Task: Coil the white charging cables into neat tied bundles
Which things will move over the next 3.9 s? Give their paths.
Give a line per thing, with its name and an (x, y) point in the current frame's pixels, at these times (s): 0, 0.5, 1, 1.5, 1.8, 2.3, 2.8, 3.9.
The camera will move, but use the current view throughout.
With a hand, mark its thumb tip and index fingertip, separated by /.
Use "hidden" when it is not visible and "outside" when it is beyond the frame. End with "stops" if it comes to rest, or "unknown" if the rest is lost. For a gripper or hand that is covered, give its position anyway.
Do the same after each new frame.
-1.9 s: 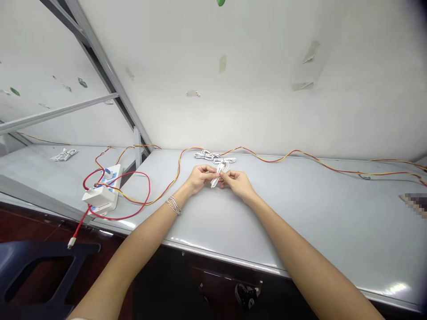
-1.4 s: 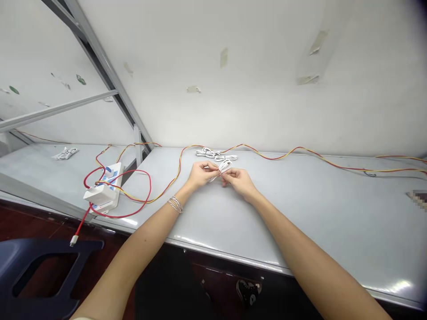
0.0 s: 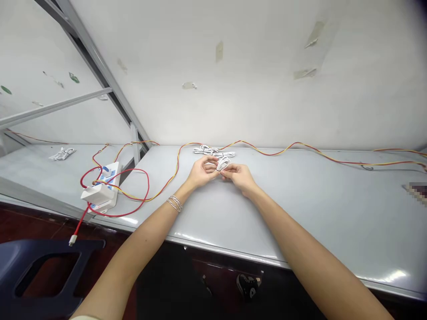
left hand: (223, 174)/(219, 161) (224, 173)/(222, 167) (223, 167)/(222, 160) (225, 170)/(223, 167) (221, 164)/(219, 159) (225, 170)/(222, 174) (219, 162)/(220, 173) (222, 165)/(218, 170)
right hand: (220, 172)/(222, 172) (223, 172)/(222, 171) (225, 170)/(224, 168) (225, 168)/(224, 166) (225, 168)/(223, 168) (226, 166)/(224, 165) (225, 167)/(223, 167) (225, 163)/(224, 165)

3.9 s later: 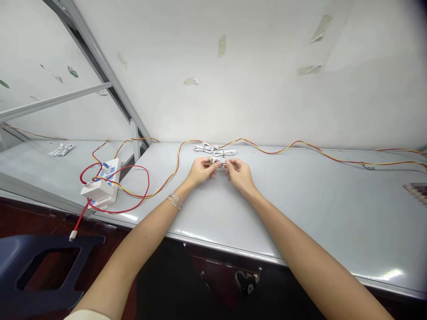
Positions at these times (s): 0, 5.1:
left hand: (223, 162)/(218, 168) (226, 153)/(220, 150)

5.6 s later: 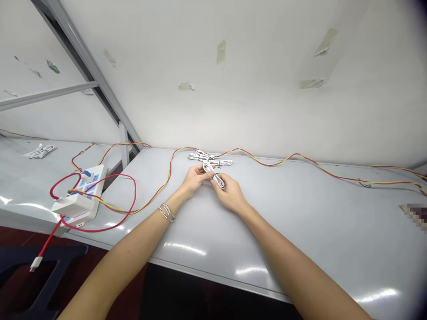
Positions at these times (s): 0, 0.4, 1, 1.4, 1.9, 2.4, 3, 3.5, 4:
right hand: (213, 180)/(213, 181) (215, 178)/(215, 177) (213, 181)/(213, 177) (215, 179)/(214, 177) (214, 180)/(213, 179) (213, 181)/(214, 183) (213, 182)/(215, 186) stops

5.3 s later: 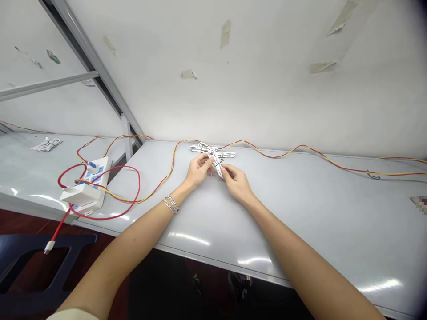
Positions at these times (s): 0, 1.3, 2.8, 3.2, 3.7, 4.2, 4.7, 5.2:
coiled white charging cable: (216, 164) (213, 163) (212, 164) (212, 164) (211, 162) (217, 160) (209, 162) (200, 161)
left hand: (217, 157)/(214, 159) (205, 149)/(215, 154) (216, 161)/(208, 151) (215, 160)/(208, 151) (213, 158)/(205, 149) (212, 156)/(210, 154) (202, 167)/(205, 160) (201, 161)/(204, 156)
right hand: (220, 169)/(215, 168) (214, 175)/(217, 172) (214, 180)/(217, 173) (213, 181)/(217, 174) (213, 177)/(217, 168) (225, 166)/(226, 160) (226, 171)/(227, 159) (227, 172)/(231, 157)

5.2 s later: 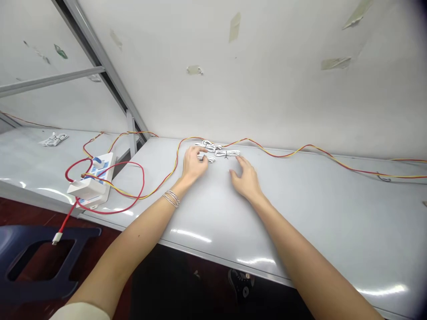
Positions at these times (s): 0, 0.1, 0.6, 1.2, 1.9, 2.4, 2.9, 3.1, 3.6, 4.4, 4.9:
coiled white charging cable: (227, 154) (227, 154) (227, 154) (223, 159) (225, 163) (225, 161) (228, 162) (226, 162) (227, 161) (221, 156) (225, 155)
black twist tie: (226, 154) (226, 154) (226, 154) (223, 159) (226, 163) (225, 160) (228, 162) (226, 162) (228, 161) (221, 156) (224, 154)
left hand: (206, 158)/(209, 153) (214, 162)/(216, 158) (220, 163)/(221, 162) (214, 163)/(220, 156) (217, 159)/(219, 158) (221, 160)/(222, 159) (225, 165)/(225, 159) (224, 163)/(225, 162) (226, 165)/(225, 160) (222, 157)/(216, 148) (222, 157)/(219, 154)
right hand: (232, 170)/(236, 155) (232, 170)/(239, 155) (231, 163)/(235, 147) (233, 160)/(229, 159) (235, 159)/(231, 158) (235, 158)/(230, 161) (235, 155)/(241, 168) (235, 155)/(237, 169) (234, 156)/(239, 169) (224, 157)/(218, 167) (224, 157)/(223, 164)

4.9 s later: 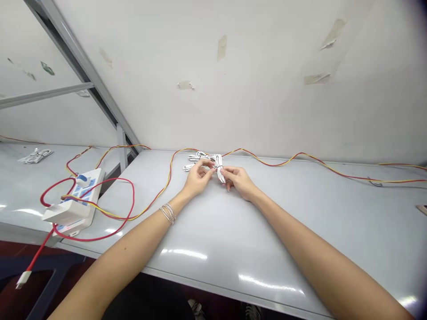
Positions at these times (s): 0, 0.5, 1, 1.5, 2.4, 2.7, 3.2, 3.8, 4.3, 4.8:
black twist tie: (219, 167) (218, 168) (219, 173) (218, 176) (218, 175) (217, 175) (215, 172) (214, 165) (216, 167) (217, 171)
left hand: (216, 170)/(213, 166) (217, 168)/(213, 169) (218, 171)/(216, 174) (218, 171)/(214, 175) (218, 171)/(215, 175) (217, 170)/(213, 174) (214, 168)/(212, 171) (208, 165)/(207, 170) (210, 166)/(208, 170) (211, 169)/(210, 174)
right hand: (218, 170)/(218, 177) (217, 172)/(216, 172) (221, 169)/(220, 162) (216, 181)/(216, 165) (221, 171)/(219, 164) (215, 180)/(215, 163) (215, 177)/(214, 169) (223, 171)/(221, 165) (225, 171)/(223, 168) (228, 172)/(224, 169)

